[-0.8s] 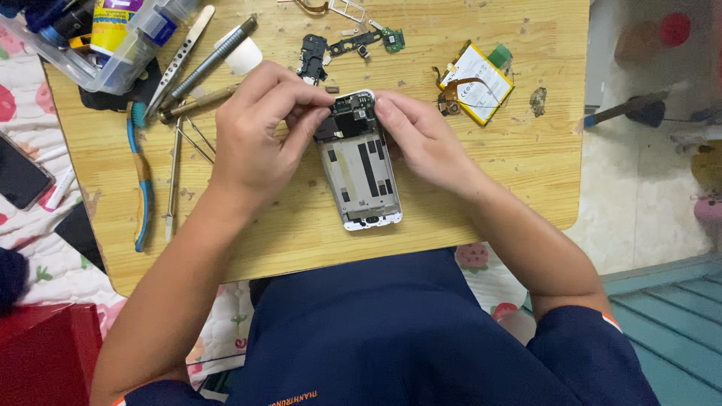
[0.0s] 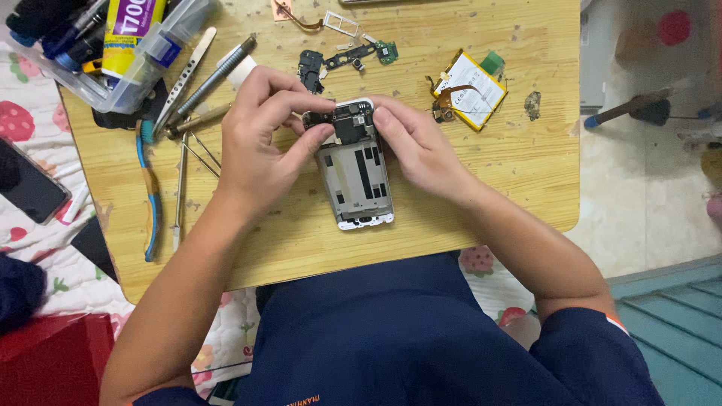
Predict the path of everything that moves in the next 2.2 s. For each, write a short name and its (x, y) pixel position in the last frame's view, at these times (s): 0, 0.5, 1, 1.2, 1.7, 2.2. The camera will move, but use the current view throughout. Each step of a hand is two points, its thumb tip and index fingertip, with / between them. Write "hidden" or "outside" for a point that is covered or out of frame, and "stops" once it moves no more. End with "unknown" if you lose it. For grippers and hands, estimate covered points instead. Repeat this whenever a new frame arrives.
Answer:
white opened phone frame: (354, 166) (351, 163) (358, 165) (358, 166) (357, 182) (363, 175)
left hand: (332, 126)/(332, 111) (328, 125)/(317, 92) (341, 145)/(334, 103) (339, 149)/(328, 113) (329, 149)/(320, 126) (341, 151)/(324, 118)
right hand: (378, 119)/(351, 111) (362, 141)/(345, 108) (366, 132)/(352, 110) (363, 139)/(352, 119) (362, 128)/(335, 127) (357, 145)/(344, 133)

